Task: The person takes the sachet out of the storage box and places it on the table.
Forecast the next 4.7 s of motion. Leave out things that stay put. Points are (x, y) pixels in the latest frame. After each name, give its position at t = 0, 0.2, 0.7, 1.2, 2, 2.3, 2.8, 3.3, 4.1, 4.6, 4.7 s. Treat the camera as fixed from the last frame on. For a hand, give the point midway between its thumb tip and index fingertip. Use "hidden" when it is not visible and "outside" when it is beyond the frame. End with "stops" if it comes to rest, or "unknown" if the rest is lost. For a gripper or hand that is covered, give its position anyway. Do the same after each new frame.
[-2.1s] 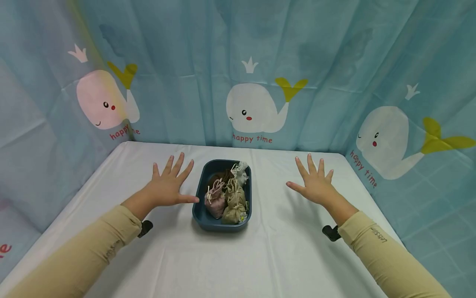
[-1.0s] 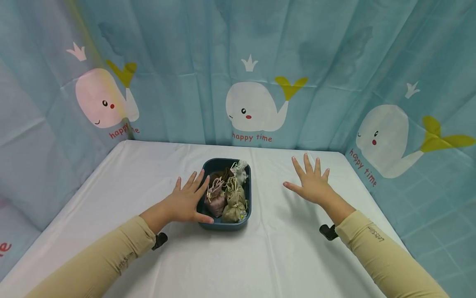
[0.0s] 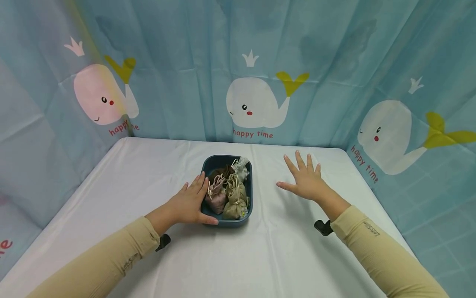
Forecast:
right hand: (278, 169) (273, 169) (258, 169) (242, 179) (231, 182) (231, 182) (230, 183) (233, 188) (229, 197) (234, 200) (235, 200)

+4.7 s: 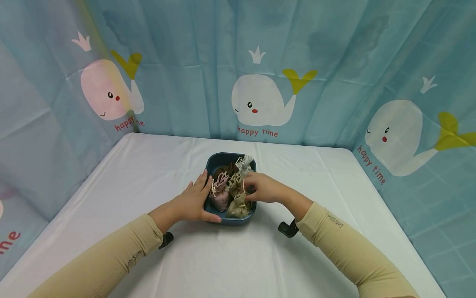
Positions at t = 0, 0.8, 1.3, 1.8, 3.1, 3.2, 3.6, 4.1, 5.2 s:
beige sachet with daisy: (239, 207) (238, 207) (239, 204) (241, 199) (269, 171) (272, 170) (279, 174) (283, 179) (283, 183)
right hand: (238, 199) (239, 198) (239, 191) (241, 185) (272, 156) (275, 156) (283, 159) (286, 167) (284, 168)

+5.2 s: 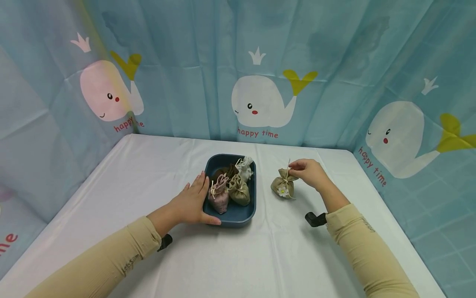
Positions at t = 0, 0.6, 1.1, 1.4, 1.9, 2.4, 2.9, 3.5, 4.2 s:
right hand: (285, 169) (292, 164) (284, 162) (272, 163) (250, 168) (235, 173) (232, 177) (233, 182) (236, 184)

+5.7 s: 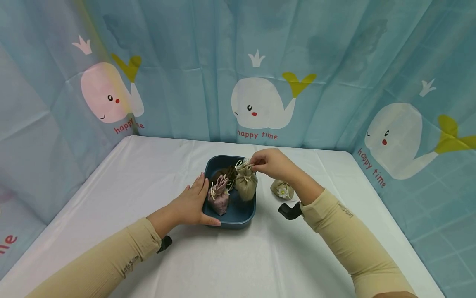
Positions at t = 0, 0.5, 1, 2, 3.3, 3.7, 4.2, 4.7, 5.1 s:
plain khaki sachet: (246, 184) (254, 178) (264, 174) (292, 175) (308, 184) (303, 189) stops
right hand: (245, 169) (256, 163) (267, 159) (300, 159) (313, 172) (309, 176) (307, 179) (306, 179) (307, 173)

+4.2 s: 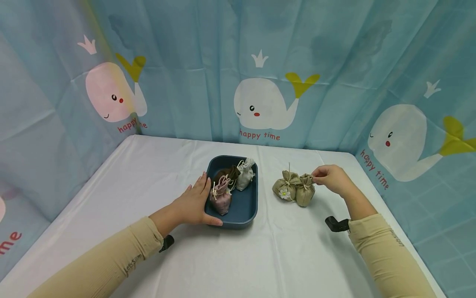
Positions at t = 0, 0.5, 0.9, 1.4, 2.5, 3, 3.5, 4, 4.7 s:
right hand: (309, 179) (309, 180) (309, 173) (299, 168) (259, 168) (241, 170) (229, 173) (222, 179) (217, 186)

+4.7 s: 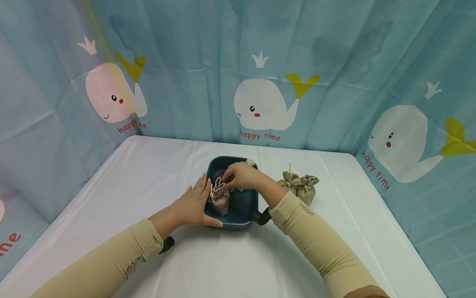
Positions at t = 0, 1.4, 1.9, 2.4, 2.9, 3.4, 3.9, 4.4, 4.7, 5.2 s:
pink sachet: (219, 199) (224, 197) (228, 191) (232, 184) (243, 178) (254, 175) (267, 172) (285, 171) (299, 171) (317, 170)
right hand: (217, 187) (222, 181) (227, 173) (234, 165) (247, 158) (259, 153) (273, 151) (295, 151) (310, 150) (330, 150)

